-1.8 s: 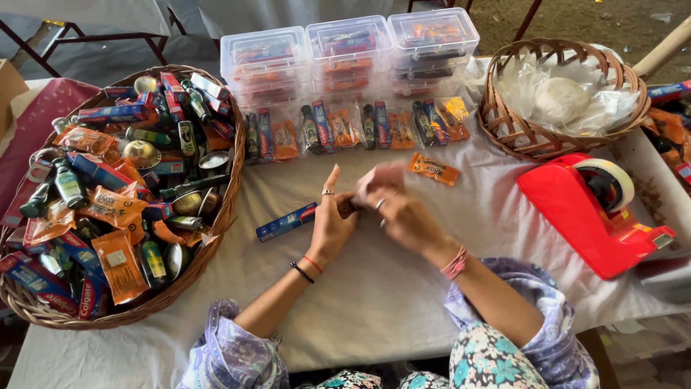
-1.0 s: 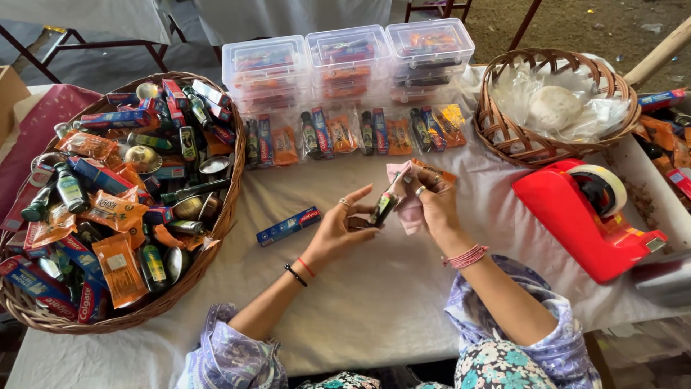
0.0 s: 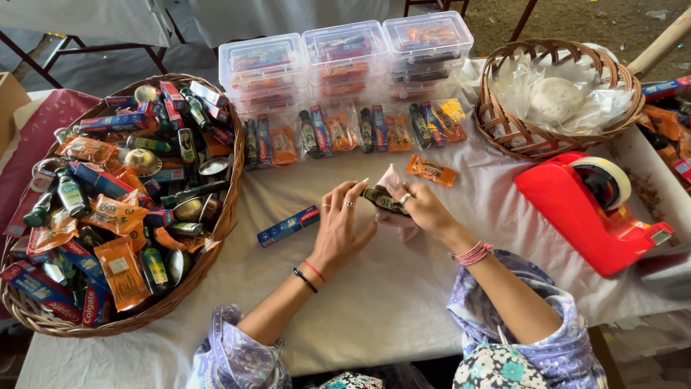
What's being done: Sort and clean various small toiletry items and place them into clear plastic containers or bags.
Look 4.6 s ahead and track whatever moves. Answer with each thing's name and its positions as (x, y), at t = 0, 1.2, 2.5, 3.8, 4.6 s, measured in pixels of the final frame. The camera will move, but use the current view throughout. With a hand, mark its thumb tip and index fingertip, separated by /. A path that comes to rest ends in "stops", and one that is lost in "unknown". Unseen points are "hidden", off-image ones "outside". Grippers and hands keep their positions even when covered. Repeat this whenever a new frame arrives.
small dark green bottle: (385, 200) (362, 199) (422, 166) (434, 184) (434, 184)
blue and red toothpaste box: (288, 225) (288, 225) (368, 198) (350, 208) (349, 207)
pink cloth: (394, 202) (376, 196) (435, 175) (376, 191) (383, 190)
left hand: (374, 221)/(365, 183) (346, 192)/(349, 213) (353, 205)/(345, 182) (362, 211)/(359, 189) (360, 214)/(348, 181)
right hand: (392, 185)/(381, 201) (391, 209)/(389, 194) (439, 171)/(444, 160) (395, 207)/(379, 191) (389, 218)/(373, 204)

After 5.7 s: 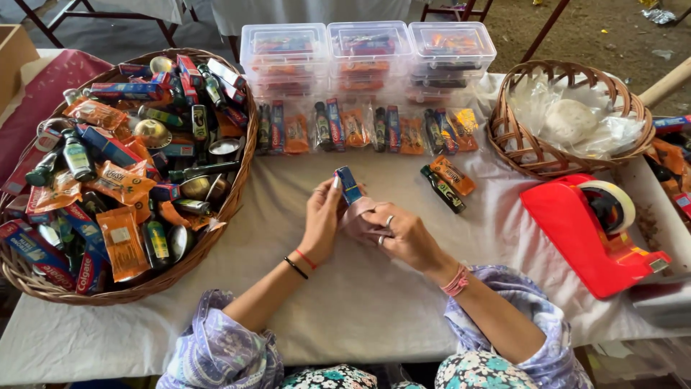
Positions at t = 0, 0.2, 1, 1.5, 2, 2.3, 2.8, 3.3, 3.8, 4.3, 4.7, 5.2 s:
small dark green bottle: (444, 189) (444, 189) (444, 189) (444, 189) (444, 189) (444, 189) (444, 189) (422, 185) (402, 208) stops
blue and red toothpaste box: (350, 187) (356, 184) (381, 206) (372, 186) (378, 226) (395, 225) (387, 222) (380, 217) (386, 215) stops
orange soap packet: (452, 175) (452, 175) (452, 175) (452, 175) (452, 175) (452, 175) (452, 175) (425, 170) (398, 184) stops
pink cloth: (361, 219) (366, 219) (402, 192) (373, 211) (388, 199) (396, 195) (402, 207) (437, 187) (421, 195) (468, 183) stops
left hand: (336, 182)/(346, 178) (355, 196)/(359, 180) (384, 225)/(372, 198) (357, 204)/(366, 201) (372, 217)/(367, 235) (393, 241)/(383, 238) (383, 227)/(380, 208) (380, 220)/(366, 184) (399, 246)/(387, 200) stops
right hand: (374, 236)/(366, 217) (381, 236)/(374, 222) (412, 189)/(409, 190) (370, 229)/(383, 191) (397, 195)/(395, 181) (403, 194)/(400, 201) (406, 196)/(403, 177) (445, 178)/(448, 170) (437, 174)/(433, 170) (554, 129)/(558, 121) (668, 137)/(662, 130) (643, 130)/(638, 125)

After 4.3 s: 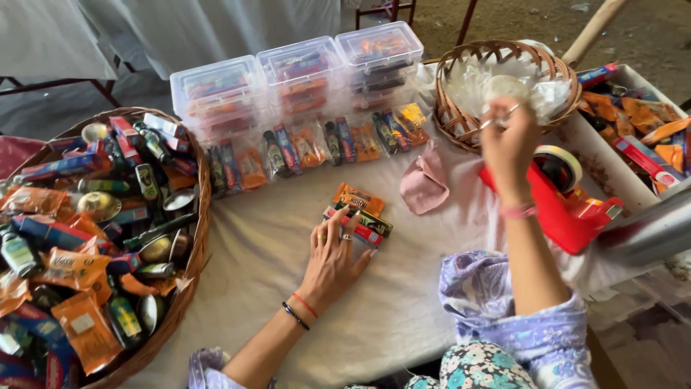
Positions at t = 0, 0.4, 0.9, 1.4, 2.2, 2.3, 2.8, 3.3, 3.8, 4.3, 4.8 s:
small dark green bottle: (367, 219) (367, 219) (367, 219) (367, 219) (367, 219) (367, 219) (367, 219) (367, 219) (367, 219) (368, 195) (389, 211)
blue and red toothpaste box: (356, 229) (356, 229) (356, 229) (356, 229) (356, 229) (356, 229) (356, 229) (356, 229) (356, 229) (360, 202) (358, 216)
clear plastic bag: hidden hidden (554, 104) (552, 103) (552, 96) (551, 92) (529, 41) (348, 209) (319, 215) (334, 228) (317, 237)
left hand: (370, 254)/(354, 214) (369, 253)/(354, 212) (368, 255)/(351, 213) (370, 257)/(353, 216) (371, 260)/(352, 216) (371, 260)/(354, 216) (371, 258)/(351, 213) (335, 229)/(331, 199) (296, 209)/(301, 213) (312, 215)/(319, 202) (312, 213)/(325, 208)
right hand: (491, 111)/(493, 103) (597, 95)/(591, 89) (575, 92)/(569, 88) (558, 117)/(570, 101) (571, 90)/(575, 95) (573, 82)/(573, 82) (595, 30)/(562, 39) (385, 169)/(378, 176) (362, 207)/(357, 205) (364, 214)/(364, 184) (377, 206)/(374, 186)

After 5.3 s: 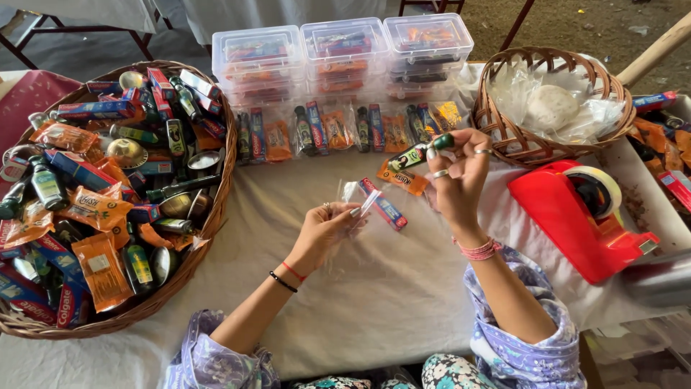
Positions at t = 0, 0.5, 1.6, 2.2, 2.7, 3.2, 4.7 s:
small dark green bottle: (419, 153) (376, 194) (378, 205) (361, 223) (343, 223) (346, 226) (352, 232)
blue and red toothpaste box: (383, 204) (383, 204) (383, 204) (383, 204) (383, 204) (405, 156) (390, 193)
clear plastic bag: (356, 221) (371, 234) (381, 238) (380, 225) (370, 212) (375, 218) (383, 228)
left hand: (352, 210)/(359, 209) (364, 223)/(372, 215) (364, 222)/(372, 219) (362, 227)/(369, 213) (350, 209)/(357, 202) (357, 217)/(367, 200) (368, 226)/(375, 216)
right hand: (430, 156)/(451, 137) (392, 181)/(394, 159) (386, 184)/(397, 176) (388, 191)/(390, 192) (422, 158)/(412, 162) (409, 178)/(416, 159) (411, 175)/(407, 158)

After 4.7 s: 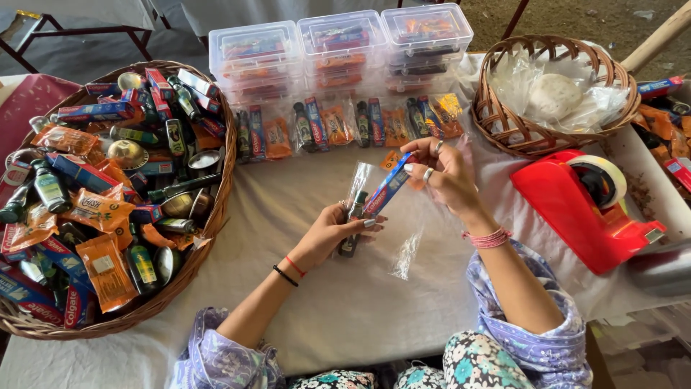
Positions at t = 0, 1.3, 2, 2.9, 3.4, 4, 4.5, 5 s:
small dark green bottle: (352, 226) (351, 223) (351, 222) (337, 209) (336, 199) (337, 196) (337, 197) (341, 220)
blue and red toothpaste box: (389, 186) (367, 221) (367, 220) (355, 203) (354, 196) (353, 192) (353, 195) (355, 215)
orange soap packet: (395, 163) (423, 142) (402, 186) (376, 209) (377, 204) (375, 198) (374, 200) (377, 222)
clear plastic bag: (383, 221) (378, 213) (378, 211) (360, 199) (360, 191) (361, 190) (360, 193) (361, 214)
left hand: (368, 220)/(376, 209) (365, 213)/(371, 202) (364, 213)/(368, 196) (328, 180)/(335, 173) (315, 174)/(305, 168) (318, 174)/(322, 158) (316, 173)/(318, 167) (320, 185)/(318, 176)
right hand: (412, 167)/(407, 150) (423, 155)/(429, 140) (414, 163)/(403, 163) (397, 177)/(393, 173) (404, 163)/(415, 153) (399, 171)/(392, 154) (401, 168)/(396, 160) (392, 178)/(391, 172)

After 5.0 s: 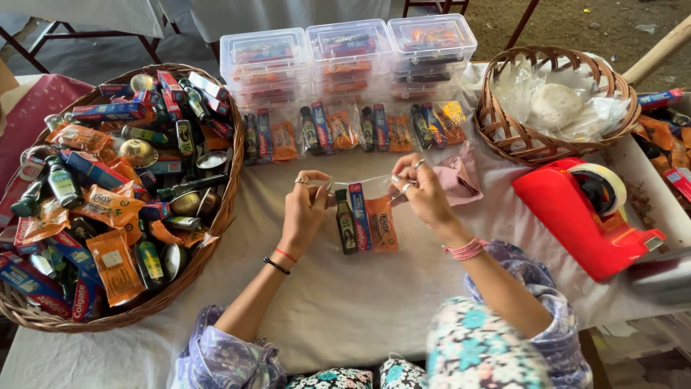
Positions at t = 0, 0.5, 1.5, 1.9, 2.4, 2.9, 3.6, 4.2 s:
small dark green bottle: (345, 221) (351, 221) hidden hidden hidden (423, 127) stops
blue and red toothpaste box: (360, 217) (364, 215) hidden hidden hidden (436, 126) stops
orange soap packet: (381, 224) (389, 221) hidden hidden hidden (453, 127) stops
clear plastic bag: (365, 216) (371, 214) (431, 125) (433, 123) (441, 125) stops
green bottle with pale label: (63, 184) (63, 184) (63, 184) (63, 184) (63, 184) (63, 184) (73, 168) (99, 108)
left hand: (325, 187)/(324, 178) (328, 188)/(327, 181) (335, 191)/(328, 176) (340, 190)/(331, 173) (340, 193)/(330, 176) (332, 187)/(328, 163) (147, 184)/(94, 179) (110, 133)/(78, 125)
right hand: (396, 181)/(395, 175) (384, 192)/(380, 176) (397, 108)/(394, 94) (395, 133)/(399, 105) (404, 155)/(411, 112) (428, 170)/(434, 167) stops

